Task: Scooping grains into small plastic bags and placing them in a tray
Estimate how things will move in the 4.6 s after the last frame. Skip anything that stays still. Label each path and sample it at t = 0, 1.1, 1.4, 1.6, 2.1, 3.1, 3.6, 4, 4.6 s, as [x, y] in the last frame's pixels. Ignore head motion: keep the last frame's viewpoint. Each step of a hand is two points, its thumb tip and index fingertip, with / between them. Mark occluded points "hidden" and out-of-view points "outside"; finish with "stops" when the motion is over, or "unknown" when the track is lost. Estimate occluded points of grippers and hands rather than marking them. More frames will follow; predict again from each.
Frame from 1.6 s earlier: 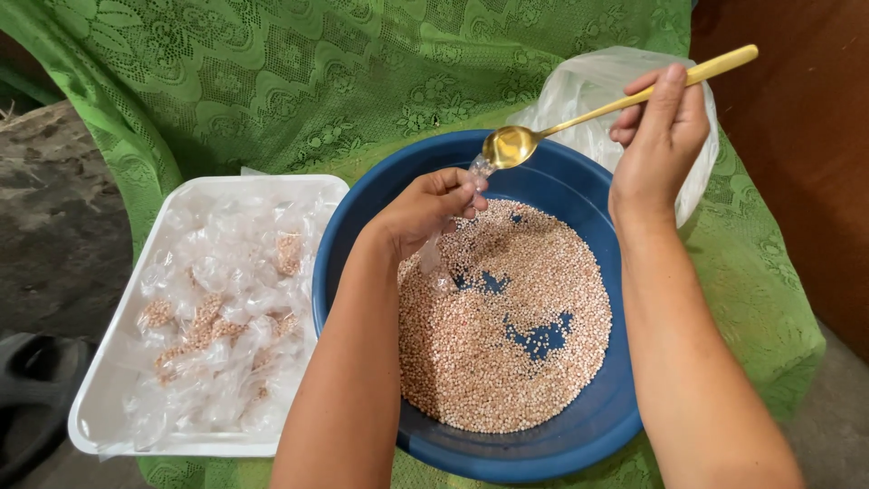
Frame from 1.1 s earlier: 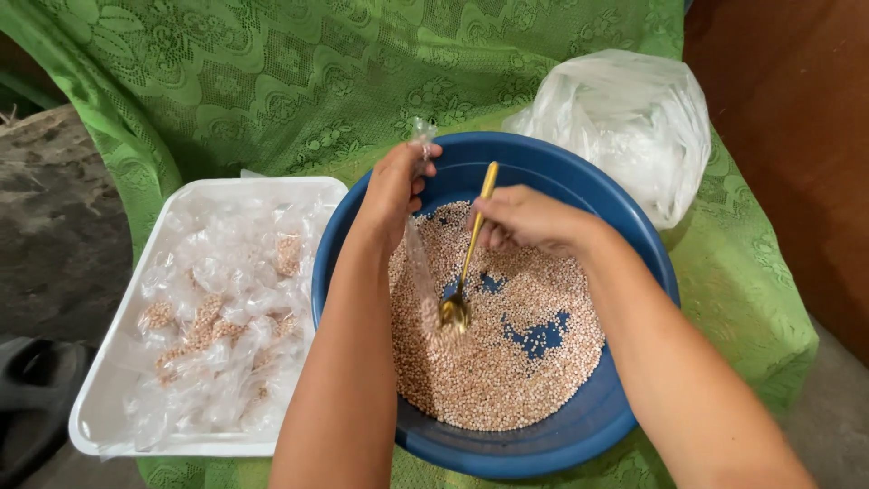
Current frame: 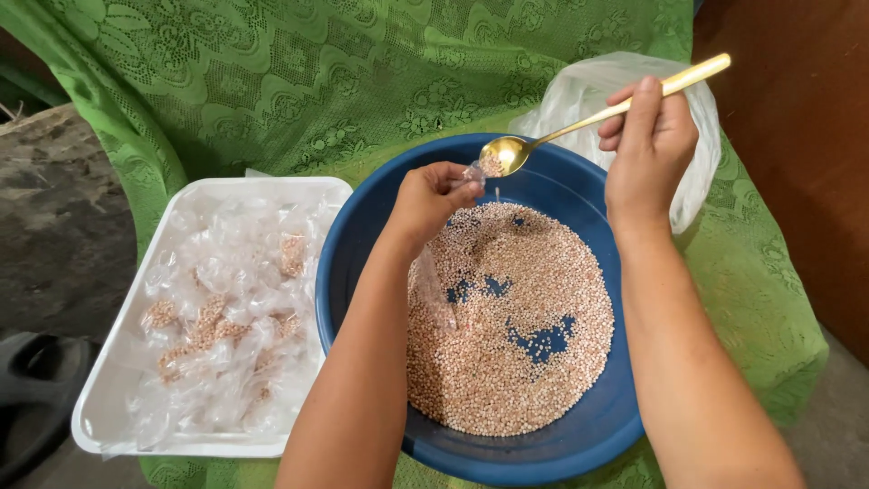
long gold spoon: [591, 120] [625, 140] [553, 156] [606, 139] [633, 133] [505, 207] [540, 170] [612, 129] [639, 105]
small clear plastic bag: [434, 244] [496, 164] [494, 191] [504, 166] [511, 171] [418, 190] [443, 187] [454, 204] [460, 203]
left hand: [480, 189]/[479, 180] [493, 205]/[495, 195] [521, 194]/[532, 174] [508, 192]/[517, 206] [496, 196]/[498, 207] [432, 128]/[430, 121] [455, 161]/[460, 167] [476, 182]/[479, 200] [477, 177]/[489, 178]
right hand: [653, 82]/[614, 103] [584, 104]/[595, 106] [508, 135]/[514, 133] [564, 104]/[570, 112] [585, 94]/[602, 109] [522, 156]/[508, 185] [588, 114]/[560, 140] [694, 83]/[647, 109] [723, 85]/[674, 95]

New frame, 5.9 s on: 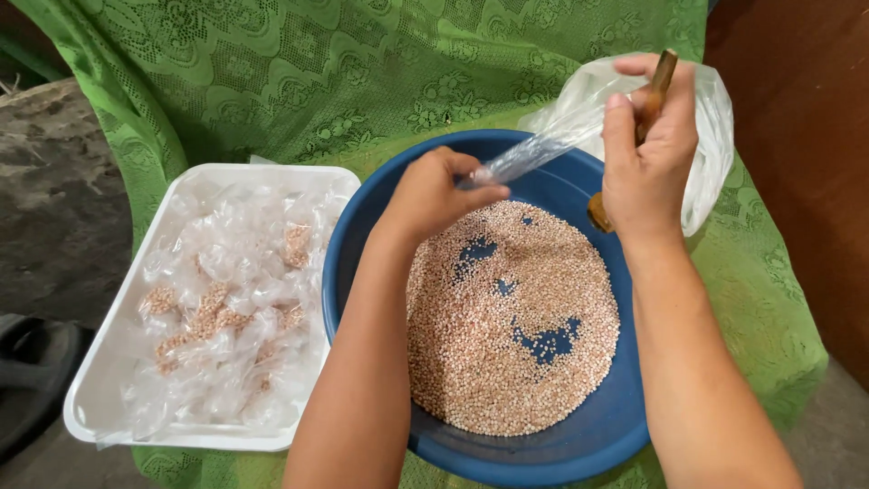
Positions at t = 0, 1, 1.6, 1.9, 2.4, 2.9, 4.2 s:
long gold spoon: [638, 133] [536, 171] [543, 163] [536, 176] [490, 283] stops
small clear plastic bag: [516, 160] [483, 180] [504, 173] [493, 176] [214, 166] [236, 327] [236, 327]
left hand: [504, 191]/[488, 196] [487, 169]/[489, 155] [510, 178]/[508, 179] [499, 152]/[498, 158] [209, 153]/[175, 153] [248, 289]/[227, 266] [434, 243]/[437, 231]
right hand: [618, 93]/[621, 83] [489, 159]/[502, 151] [510, 167]/[512, 166] [497, 171]/[498, 173] [485, 209]/[476, 198] [622, 161]/[626, 136] [540, 155]/[544, 145]

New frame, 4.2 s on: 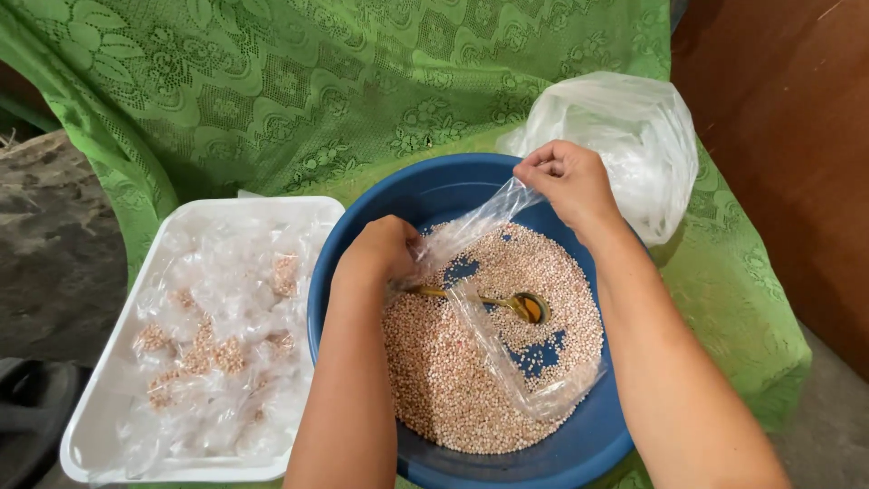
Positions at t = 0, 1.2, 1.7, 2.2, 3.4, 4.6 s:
long gold spoon: [475, 299] [512, 179] [448, 255] [550, 171] [469, 203] [543, 162]
small clear plastic bag: [468, 228] [393, 217] [400, 229] [416, 252] [423, 260] [425, 258]
left hand: [420, 264]/[422, 252] [385, 148]/[387, 168] [388, 149]/[395, 185] [432, 184]/[434, 216] [408, 145]/[450, 199] [438, 180]/[448, 230]
right hand: [515, 173]/[518, 164] [532, 141]/[529, 152] [454, 218]/[455, 233] [602, 121]/[592, 135] [503, 169]/[491, 180] [598, 117]/[582, 132]

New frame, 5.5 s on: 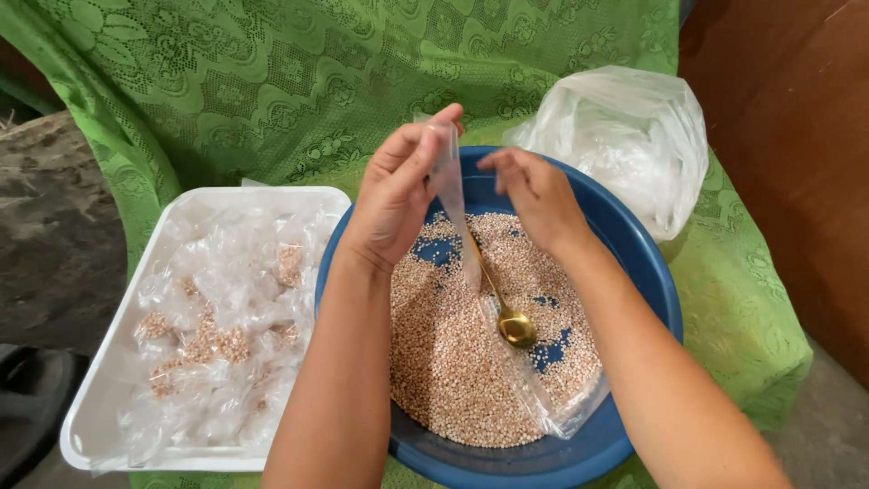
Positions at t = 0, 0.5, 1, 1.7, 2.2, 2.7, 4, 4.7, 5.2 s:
long gold spoon: [494, 288] [494, 288] [494, 288] [494, 288] [494, 288] [504, 297] [532, 292] [512, 273] [542, 216]
small clear plastic bag: [452, 197] [498, 180] [453, 207] [466, 164] [467, 186] [255, 230] [262, 287] stops
small clear plastic bag: [532, 387] [532, 387] [532, 387] [532, 387] [532, 387] [532, 387] [497, 233] [389, 222] [432, 195]
left hand: [434, 133]/[444, 136] [503, 204]/[501, 214] [457, 164]/[452, 164] [465, 165]/[468, 163] [471, 161]/[474, 176] [295, 215]/[268, 209] [447, 141]/[456, 146] [380, 111]/[360, 119] [427, 161]/[435, 158]
right hand: [497, 161]/[484, 171] [559, 119]/[562, 116] [474, 249]/[465, 248] [464, 184]/[475, 176] [475, 179]/[471, 177] [484, 257]/[469, 243] [466, 207]/[451, 209] [485, 254]/[486, 247] [517, 190]/[513, 192]

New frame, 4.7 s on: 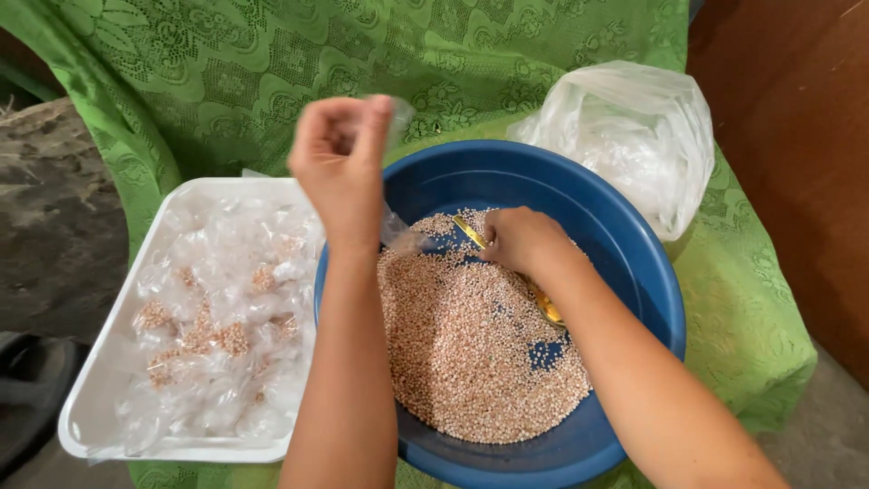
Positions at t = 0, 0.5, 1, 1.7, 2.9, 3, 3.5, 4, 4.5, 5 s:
long gold spoon: [513, 269] [545, 211] [569, 194] [498, 207] [595, 143] [595, 144] [593, 143] [594, 144] [595, 143] [585, 149]
small clear plastic bag: [387, 204] [433, 179] [419, 182] [426, 209] [442, 221] [444, 221] [452, 227] [452, 227] [451, 225] [449, 197]
left hand: [382, 103]/[361, 110] [429, 154]/[437, 151] [417, 138]/[431, 141] [434, 156]/[436, 187] [461, 170]/[466, 204] [464, 171]/[468, 204] [485, 209]/[485, 206] [483, 211]/[483, 206] [477, 194]/[485, 197] [461, 169]/[473, 153]
right hand: [486, 249]/[487, 242] [519, 184]/[515, 187] [564, 129]/[555, 166] [532, 146]/[515, 173] [668, 97]/[628, 122] [667, 97]/[626, 122] [663, 95]/[621, 121] [662, 94]/[622, 121] [663, 92]/[620, 119] [641, 105]/[602, 132]

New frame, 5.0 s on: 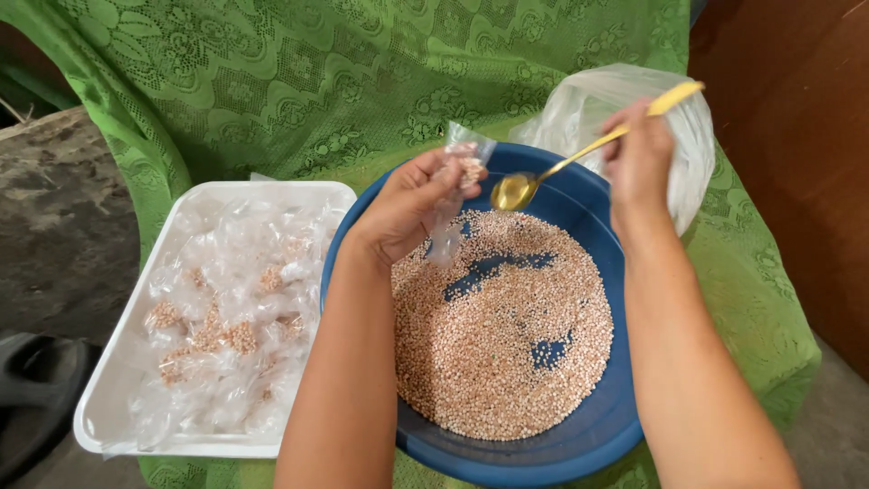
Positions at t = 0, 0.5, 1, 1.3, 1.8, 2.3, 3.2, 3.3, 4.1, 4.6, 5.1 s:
long gold spoon: [587, 149] [490, 248] [595, 145] [568, 135] [527, 248] [505, 320] stops
small clear plastic bag: [452, 197] [421, 232] [427, 249] [434, 252] [442, 205] [459, 186] [457, 155] [459, 171] [488, 167] [212, 225] [237, 343]
left hand: [464, 170]/[476, 154] [422, 131]/[450, 167] [442, 152]/[457, 205] [443, 153]/[464, 202] [434, 131]/[450, 133] [464, 140]/[466, 117] [428, 141]/[430, 134] [450, 149]/[451, 136] [499, 187]/[495, 180] [238, 196]/[218, 214] [245, 278]/[222, 275]
right hand: [642, 106]/[604, 133] [489, 197]/[489, 223] [665, 100]/[625, 123] [636, 91]/[594, 116] [518, 176]/[516, 207] [470, 169]/[471, 135] [525, 172]/[511, 163] [496, 202]/[481, 194] [503, 165]/[502, 161] [604, 97]/[605, 100] [660, 134]/[646, 139]

